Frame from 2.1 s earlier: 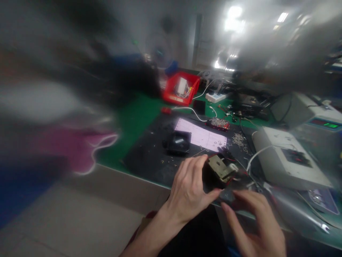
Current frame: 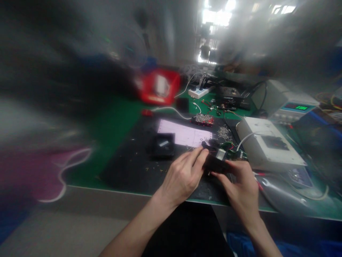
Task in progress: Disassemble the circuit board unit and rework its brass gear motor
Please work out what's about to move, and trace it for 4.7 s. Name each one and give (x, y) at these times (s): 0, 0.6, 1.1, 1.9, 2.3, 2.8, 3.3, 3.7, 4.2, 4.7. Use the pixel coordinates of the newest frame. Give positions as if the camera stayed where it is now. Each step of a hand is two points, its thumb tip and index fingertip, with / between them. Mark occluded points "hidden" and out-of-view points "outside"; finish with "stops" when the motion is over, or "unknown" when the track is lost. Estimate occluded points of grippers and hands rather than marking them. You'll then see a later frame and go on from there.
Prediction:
brass gear motor: (216, 162) (214, 164) (212, 162) (216, 161) (233, 152) (236, 145) (233, 144) (222, 155) (236, 150) (229, 157)
black square housing with red seal: (213, 171) (210, 173) (209, 173) (206, 171) (206, 168) (202, 168) (204, 170) stops
small black rod: hidden hidden hidden hidden hidden hidden hidden hidden (186, 170) (169, 172)
left hand: (201, 167)/(207, 151) (202, 170)/(205, 155) (197, 170)/(201, 159) (194, 171)/(198, 163) (192, 169)/(196, 162) (185, 170)/(190, 159) (209, 185)/(207, 162) (216, 174)/(221, 168) (180, 174)/(183, 169) (159, 173)/(163, 169)
right hand: (219, 171)/(228, 163) (218, 174)/(226, 166) (228, 166)/(229, 161) (229, 159)/(231, 157) (243, 150)/(243, 161) (243, 150)/(249, 161) (240, 153)/(240, 161) (234, 157)/(233, 166) (245, 152)/(245, 165) (237, 154)/(234, 162)

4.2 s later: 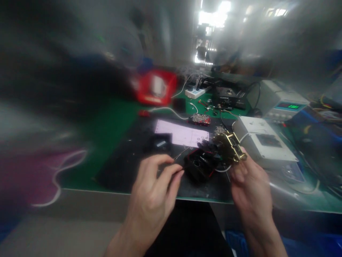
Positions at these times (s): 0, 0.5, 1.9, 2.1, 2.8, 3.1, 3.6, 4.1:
brass gear motor: (231, 148) (225, 155) hidden hidden (229, 173) (230, 173) (232, 164) hidden
small black rod: (183, 169) (166, 172) hidden hidden hidden hidden hidden hidden
left hand: (177, 173)/(180, 167) (156, 173)/(160, 169) (161, 182)/(167, 173) (159, 180)/(166, 171) (160, 176)/(167, 170) (159, 175)/(167, 169) (187, 186)/(191, 178) (186, 189)/(191, 181)
right hand: (240, 149)/(240, 162) (232, 152)/(230, 160) unknown

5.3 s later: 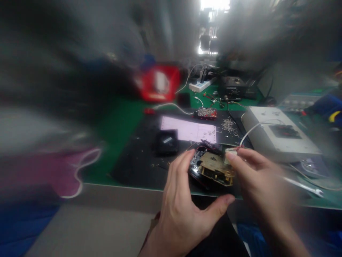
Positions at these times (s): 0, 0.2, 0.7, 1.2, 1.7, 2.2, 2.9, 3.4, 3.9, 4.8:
brass gear motor: (216, 168) (216, 169) (219, 162) (213, 159) (207, 155) (204, 171) (188, 181) (185, 181) (184, 181) (181, 163)
green circuit board: (220, 147) (220, 147) (220, 147) (220, 147) (220, 147) (220, 147) (220, 147) (220, 147) (220, 147) (209, 158)
left hand: (224, 194)/(194, 153) (230, 191)/(202, 150) (230, 180)/(204, 149) (224, 172)/(199, 148) (207, 161)/(193, 147) (202, 177)/(192, 157) (180, 185)/(185, 166) (176, 185)/(181, 168) (174, 184)/(180, 168) (166, 161)/(177, 153)
right hand: (227, 153)/(231, 152) (227, 151)/(231, 151) (230, 146)/(229, 148) (228, 145)/(228, 146) (227, 151)/(223, 146) (224, 160)/(220, 153) (209, 168)/(204, 163) (205, 168)/(201, 163) (204, 169)/(201, 163) (208, 177)/(224, 148)

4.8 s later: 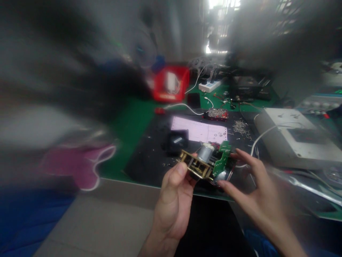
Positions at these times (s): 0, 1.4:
right hand: (224, 179)/(240, 150) (285, 118)/(291, 112)

